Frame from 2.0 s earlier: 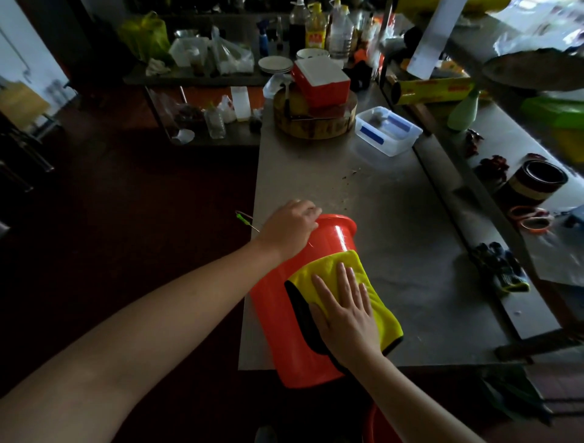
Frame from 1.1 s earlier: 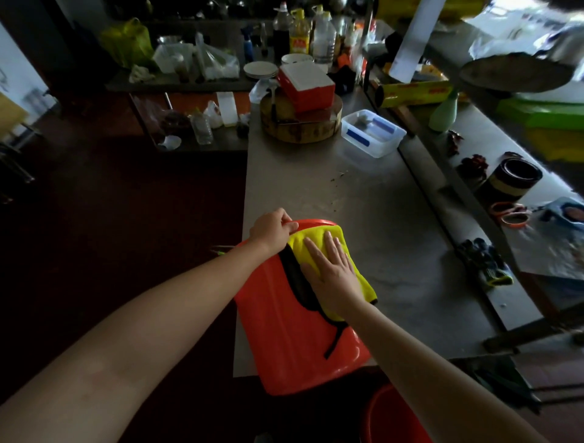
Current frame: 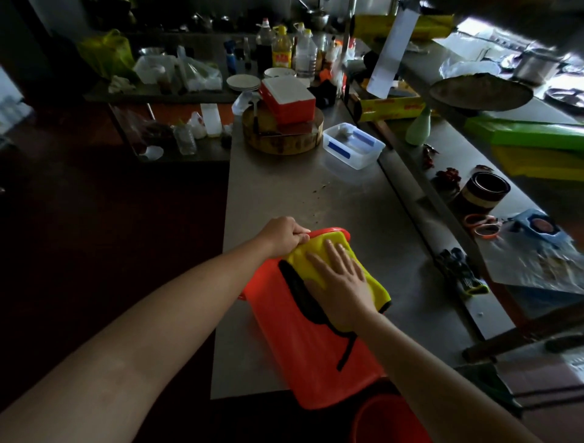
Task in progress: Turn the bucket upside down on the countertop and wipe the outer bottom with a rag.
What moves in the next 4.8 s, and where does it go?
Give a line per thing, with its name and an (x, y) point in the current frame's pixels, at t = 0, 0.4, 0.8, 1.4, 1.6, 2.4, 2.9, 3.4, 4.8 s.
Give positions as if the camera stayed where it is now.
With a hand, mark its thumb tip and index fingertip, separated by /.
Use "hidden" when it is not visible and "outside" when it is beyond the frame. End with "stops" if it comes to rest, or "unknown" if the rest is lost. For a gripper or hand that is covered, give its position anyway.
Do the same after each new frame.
yellow rag with black edging: (332, 281) (341, 282) (302, 297) (329, 297) (304, 313) (336, 314) (357, 313) (332, 345) (318, 347)
left hand: (307, 235)/(306, 229) (298, 241)/(296, 237) (289, 246)/(287, 244) (288, 246)/(287, 240) stops
right hand: (311, 278)/(316, 251) (309, 277)/(318, 248) (273, 308)/(272, 278) (296, 304)/(301, 269) (273, 335)/(270, 305) (301, 321)/(306, 289) (339, 309)/(344, 281) (300, 364)/(301, 328) (285, 361)/(284, 324)

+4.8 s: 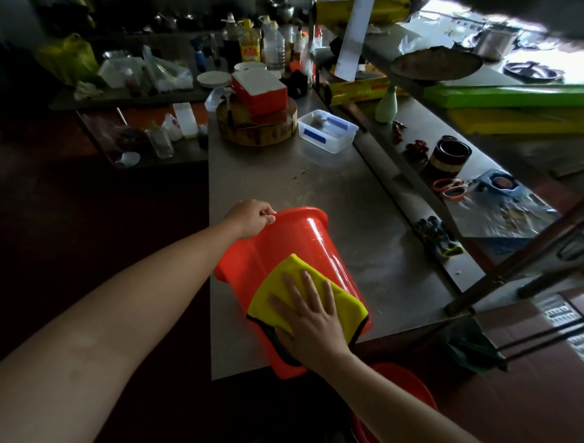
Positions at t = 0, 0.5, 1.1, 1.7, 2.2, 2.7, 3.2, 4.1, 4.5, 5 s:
red plastic bucket with wire handle: (290, 288) (285, 288) (282, 289) (276, 291) (268, 297) (261, 303) (267, 309) (287, 293) (286, 288) (291, 276)
yellow rag with black edging: (306, 309) (291, 276) (318, 292) (310, 277) (310, 299) (288, 284) (309, 324) (290, 264) (284, 260) (318, 243)
left hand: (273, 218)/(272, 215) (267, 219)/(267, 215) (264, 222)/(264, 218) (253, 227)/(253, 223) (231, 239)/(234, 235) (208, 252)/(213, 250) (253, 231)/(250, 233) (258, 220)/(259, 223) (269, 215)/(266, 211) (263, 210)/(262, 209)
right hand: (276, 325)/(272, 292) (264, 286)/(265, 256) (292, 295)/(299, 262) (287, 277)/(295, 247) (283, 296)/(289, 262) (262, 286)/(269, 254) (286, 332)/(292, 300) (257, 264)/(264, 233) (251, 261)/(258, 230) (302, 225)/(312, 211)

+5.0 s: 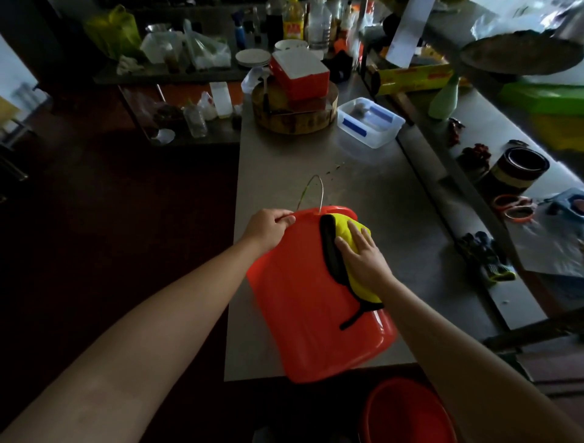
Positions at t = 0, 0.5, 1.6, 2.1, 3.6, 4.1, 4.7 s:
red plastic bucket with wire handle: (318, 292) (314, 292) (307, 294) (308, 292) (303, 292) stops
yellow rag with black edging: (350, 259) (306, 276) (326, 271) (317, 295) (352, 322) (346, 336) (322, 311)
left hand: (293, 217)/(292, 214) (288, 220)/(286, 216) (282, 227)/(278, 222) (282, 227)/(278, 224) (279, 225)/(274, 223) (280, 222)/(278, 218) (271, 227)/(268, 231)
right hand: (335, 239)/(348, 221) (269, 287)/(270, 257) (305, 273)/(311, 243) (283, 314)/(282, 280) (333, 332)/(339, 299) (314, 347)/(323, 316) (295, 325)/(298, 289)

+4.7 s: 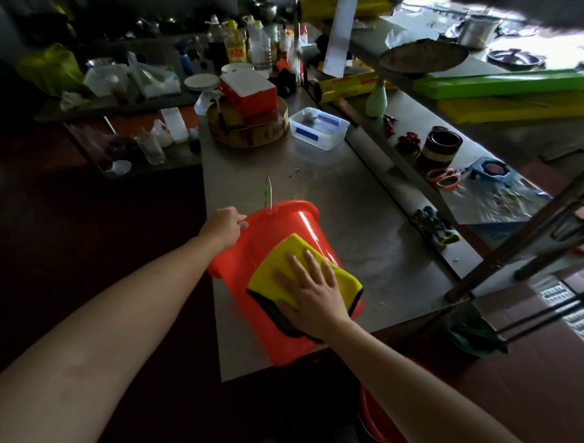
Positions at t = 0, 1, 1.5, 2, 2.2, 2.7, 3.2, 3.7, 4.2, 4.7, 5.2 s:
red plastic bucket with wire handle: (281, 279) (265, 289) (274, 293) (285, 287) (291, 292) (275, 294) (272, 287) (275, 282) stops
yellow rag with black edging: (302, 285) (315, 300) (331, 309) (324, 257) (297, 235) (269, 250) (269, 245) (277, 246) (301, 244) (310, 248) (301, 261)
left hand: (245, 222)/(242, 227) (279, 321)/(252, 282) (307, 362)/(263, 307) (279, 301)/(239, 257) (253, 259)/(236, 254) (230, 258)/(231, 285) (252, 294)/(232, 270) (266, 306)/(231, 275) (274, 310)/(235, 274) stops
right hand: (280, 302)/(277, 271) (293, 306)/(299, 270) (324, 314)/(328, 280) (310, 258)/(313, 221) (278, 245)/(278, 208) (252, 260)/(253, 238) (231, 257)/(231, 235) (235, 247)/(242, 228) (267, 241)/(273, 225) (278, 245)/(283, 229) (269, 260)/(273, 241)

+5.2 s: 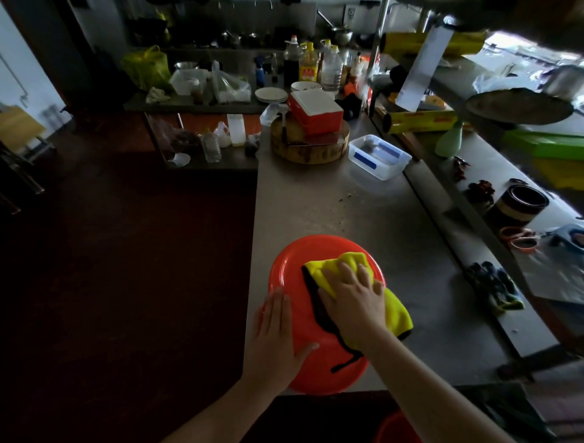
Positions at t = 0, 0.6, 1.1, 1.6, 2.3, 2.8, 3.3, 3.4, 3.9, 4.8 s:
yellow rag with black edging: (354, 299) (363, 308) (350, 324) (325, 275) (341, 292) (352, 306) (345, 270) (342, 265) (363, 319) (371, 316)
right hand: (321, 289)/(327, 270) (333, 300)/(335, 283) (312, 319)/(311, 302) (295, 269)/(287, 252) (302, 283)/(299, 274) (317, 301)/(313, 286) (311, 262)/(308, 252) (309, 257)/(307, 249) (328, 306)/(324, 293) (341, 299)/(338, 288)

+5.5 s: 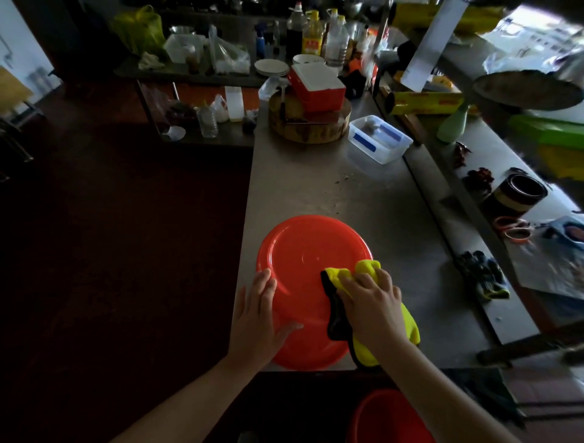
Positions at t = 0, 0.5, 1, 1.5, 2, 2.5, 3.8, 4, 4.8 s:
red plastic bucket with wire handle: (312, 290) (311, 292) (310, 290) (313, 292) (312, 292) (309, 293) (311, 296) (309, 299) (297, 300)
yellow rag with black edging: (367, 310) (317, 286) (341, 248) (382, 302) (334, 308) (310, 255) (361, 294) (355, 306) (328, 324)
left hand: (302, 320)/(270, 278) (300, 317)/(270, 275) (302, 320)/(272, 276) (303, 320)/(271, 278) (295, 316)/(271, 277) (303, 322)/(271, 276) (303, 320)/(272, 277) (303, 321)/(270, 278) (245, 262)/(261, 262)
right hand: (338, 293)/(339, 282) (282, 276)/(278, 263) (314, 234)/(315, 231) (348, 284)/(347, 278) (297, 293)/(295, 283) (281, 237)/(282, 232) (355, 272)/(357, 257) (352, 286)/(354, 271) (295, 323)/(291, 296)

